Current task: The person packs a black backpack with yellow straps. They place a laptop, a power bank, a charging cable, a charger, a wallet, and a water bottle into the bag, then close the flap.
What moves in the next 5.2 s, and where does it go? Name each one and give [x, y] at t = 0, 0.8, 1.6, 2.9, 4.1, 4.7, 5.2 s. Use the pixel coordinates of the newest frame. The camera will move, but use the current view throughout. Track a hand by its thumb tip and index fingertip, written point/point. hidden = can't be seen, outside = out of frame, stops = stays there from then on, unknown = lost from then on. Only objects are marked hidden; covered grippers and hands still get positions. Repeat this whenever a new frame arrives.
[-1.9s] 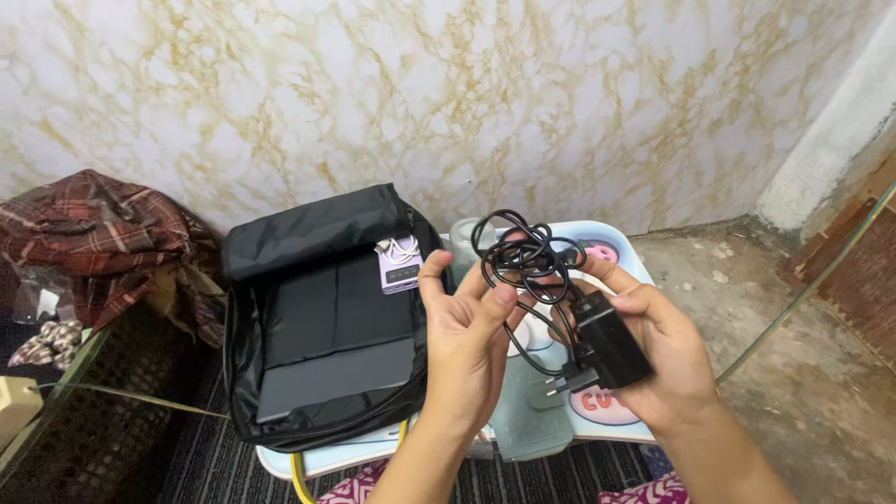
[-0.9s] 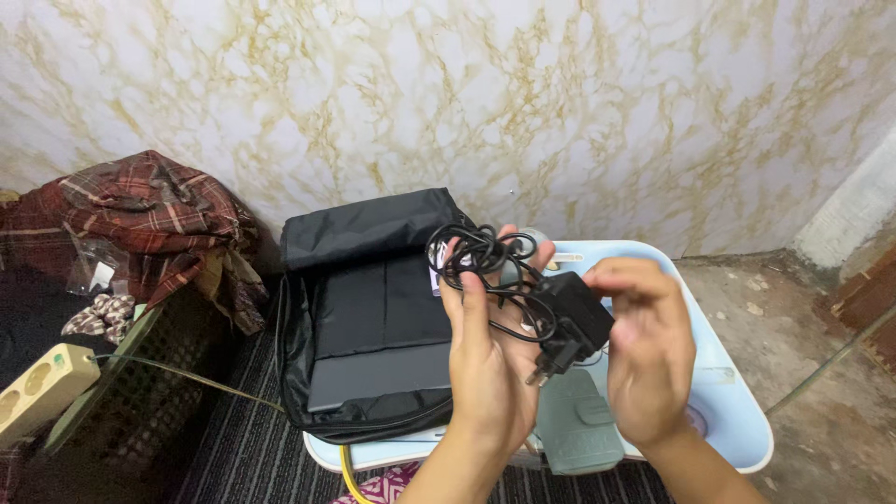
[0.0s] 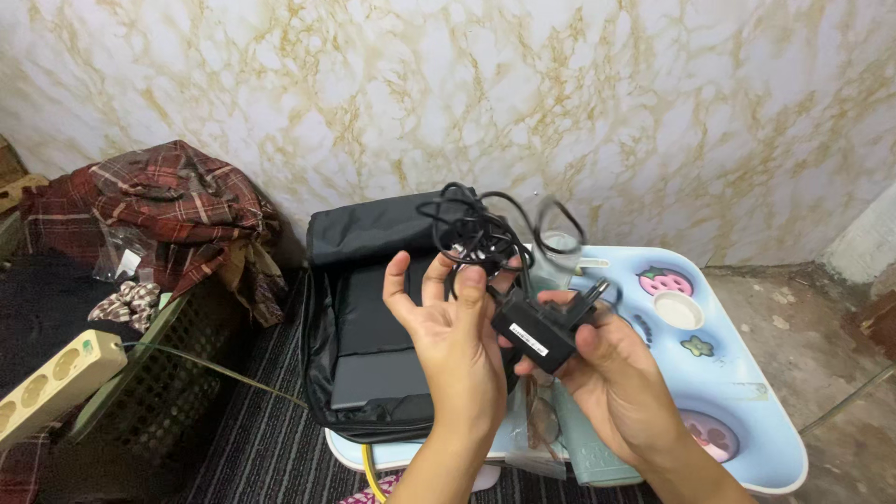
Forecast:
black charger with bundled cable: [518, 294] [428, 307] [434, 293] [422, 274] [423, 267] stops
left hand: [470, 274]/[416, 246] [406, 285]/[406, 268] [420, 280]/[413, 261] [420, 294]/[405, 249] [417, 291]/[402, 248] [415, 285]/[405, 251] [411, 284]/[405, 258]
right hand: [589, 328]/[540, 302] [426, 349]/[445, 289] [420, 326]/[438, 285] [425, 313]/[411, 272] [448, 289]/[435, 257] [451, 291]/[437, 261] [458, 293]/[439, 273]

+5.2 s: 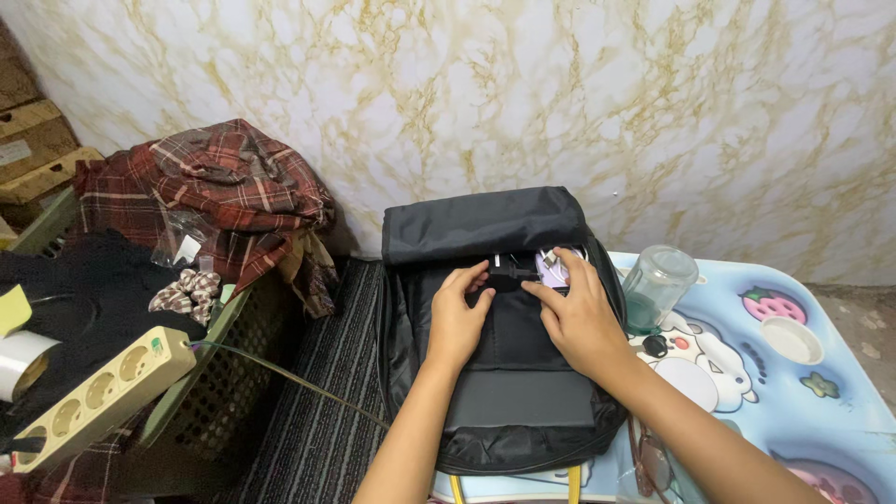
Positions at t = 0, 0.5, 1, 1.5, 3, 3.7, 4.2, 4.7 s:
pale blue-green wallet: [686, 473] [686, 473] [686, 473] [693, 468] outside [755, 416] [601, 379] [498, 353]
left hand: [492, 292]/[486, 262] [483, 282]/[481, 272] [636, 396]/[629, 375] outside/[672, 411] outside/[808, 312] [683, 387]/[690, 326] [533, 388]/[546, 340] [451, 365]/[435, 322]
right hand: [546, 307]/[527, 284] [568, 309]/[554, 290] [732, 392]/[723, 355] [726, 459]/[731, 409] outside [874, 419]/[846, 337] [700, 374]/[714, 359] [546, 392]/[556, 357]

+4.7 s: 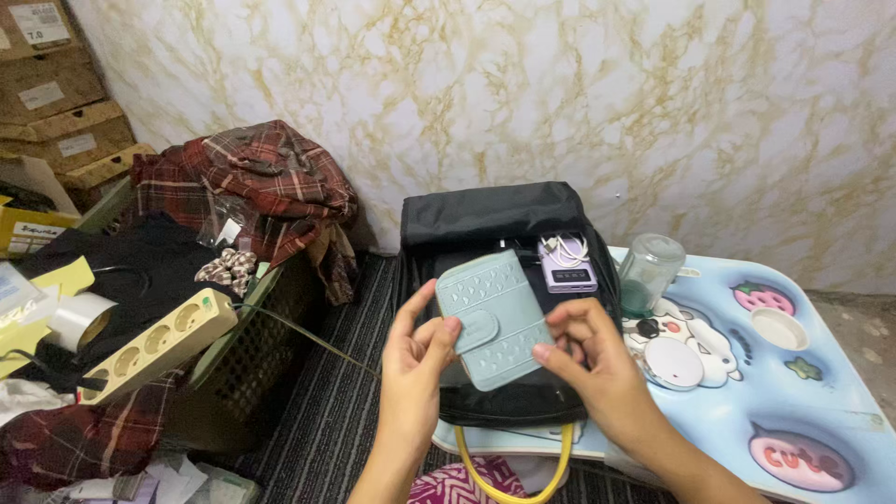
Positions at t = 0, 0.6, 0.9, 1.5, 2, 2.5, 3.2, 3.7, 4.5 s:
pale blue-green wallet: [496, 319] [463, 297] [465, 294] [468, 272] [465, 263] [465, 257] stops
left hand: [452, 320]/[441, 289] [454, 298]/[434, 275] [474, 332]/[430, 277] [471, 306]/[440, 263] [464, 290]/[445, 259] [465, 288]/[453, 268] [472, 292]/[464, 263] [477, 301]/[468, 263] [476, 302]/[468, 265]
right hand: [536, 351]/[546, 323] [482, 336]/[483, 296] [488, 330]/[487, 291] [483, 306]/[486, 269] [488, 304]/[479, 284] [488, 303]/[476, 279] [486, 305]/[483, 268] [485, 309]/[482, 267] [492, 301]/[482, 263]

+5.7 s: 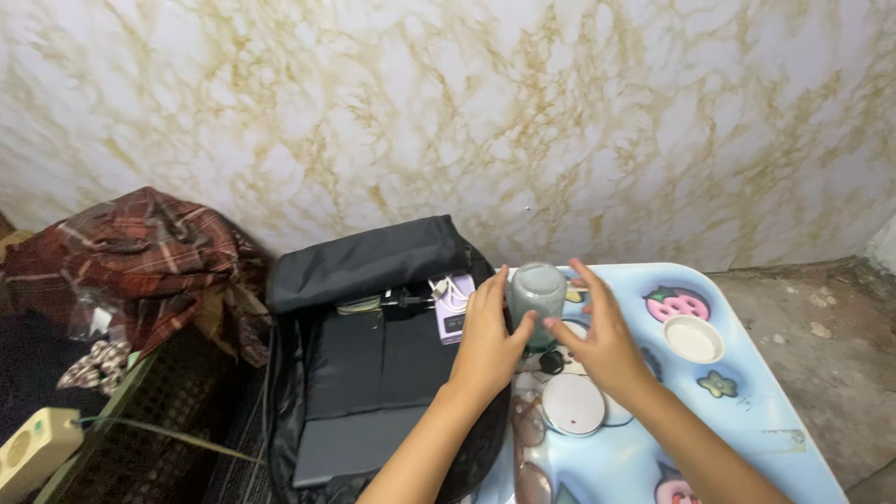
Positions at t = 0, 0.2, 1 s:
clear bottle with green lid: [536, 302] [541, 301] [559, 346]
left hand: [533, 314]/[503, 268] [538, 315]/[512, 272] [496, 343]/[506, 292]
right hand: [548, 329]/[576, 266] [545, 326]/[568, 268] [608, 310]/[573, 266]

